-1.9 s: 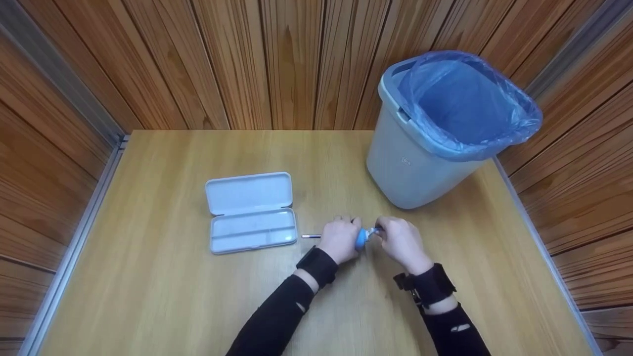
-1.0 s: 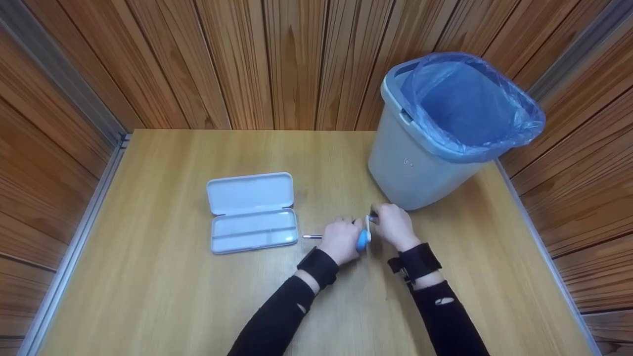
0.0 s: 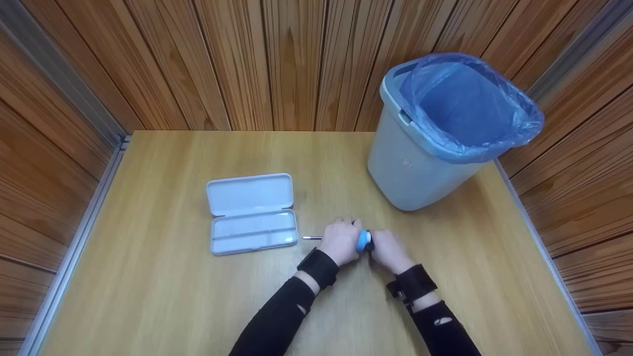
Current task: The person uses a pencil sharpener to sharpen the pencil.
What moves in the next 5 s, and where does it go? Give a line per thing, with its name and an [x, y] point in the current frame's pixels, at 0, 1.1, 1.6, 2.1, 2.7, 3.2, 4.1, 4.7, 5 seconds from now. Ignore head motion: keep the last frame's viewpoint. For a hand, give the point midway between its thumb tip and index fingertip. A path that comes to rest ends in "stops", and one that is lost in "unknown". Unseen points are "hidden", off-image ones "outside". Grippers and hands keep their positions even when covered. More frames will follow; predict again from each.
right hand: [376, 247] [382, 243] [381, 226] [377, 220] [376, 230] [375, 244] [379, 259] [383, 240] [382, 232]

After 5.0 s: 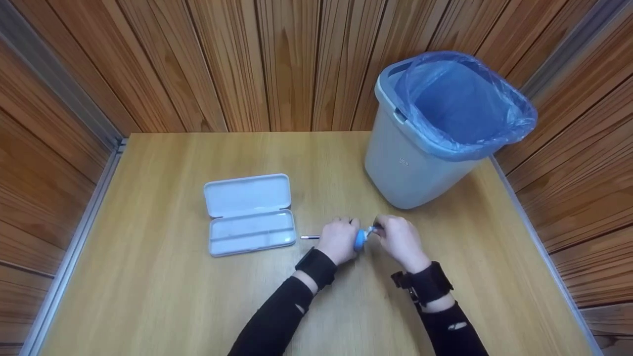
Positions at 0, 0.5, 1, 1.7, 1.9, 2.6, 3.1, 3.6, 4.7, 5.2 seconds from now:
blue hand-crank pencil sharpener: [358, 240] [359, 240] [359, 239] [359, 239] [359, 239] [347, 240] [339, 238] stops
dark pencil: [311, 237] [311, 237] [311, 237] [311, 237] [311, 237] [311, 237] [319, 238] [317, 238] [314, 239] [280, 229]
left hand: [359, 240] [360, 239] [359, 239] [360, 240] [364, 239] [333, 228] [315, 243] [310, 244] [306, 245] [270, 236]
right hand: [380, 231] [376, 219] [373, 226] [374, 245] [372, 245] [358, 220] [333, 239] stops

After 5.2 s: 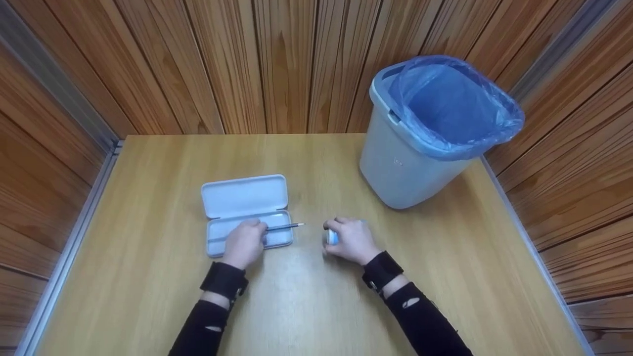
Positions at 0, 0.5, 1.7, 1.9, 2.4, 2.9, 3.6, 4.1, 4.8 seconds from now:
dark pencil: [278, 227] [251, 224] [257, 232] stops
translucent shavings drawer: hidden hidden [333, 249] [331, 247] [329, 244] [318, 241] [292, 224] [280, 223] [277, 223]
left hand: [267, 236] [247, 228] [322, 237] [334, 239] [340, 244] [320, 244] [292, 228] [280, 223] [279, 224]
right hand: [329, 238] [326, 237] [347, 236] [348, 238] [348, 239] [348, 240] [351, 226] [436, 174] [465, 154]

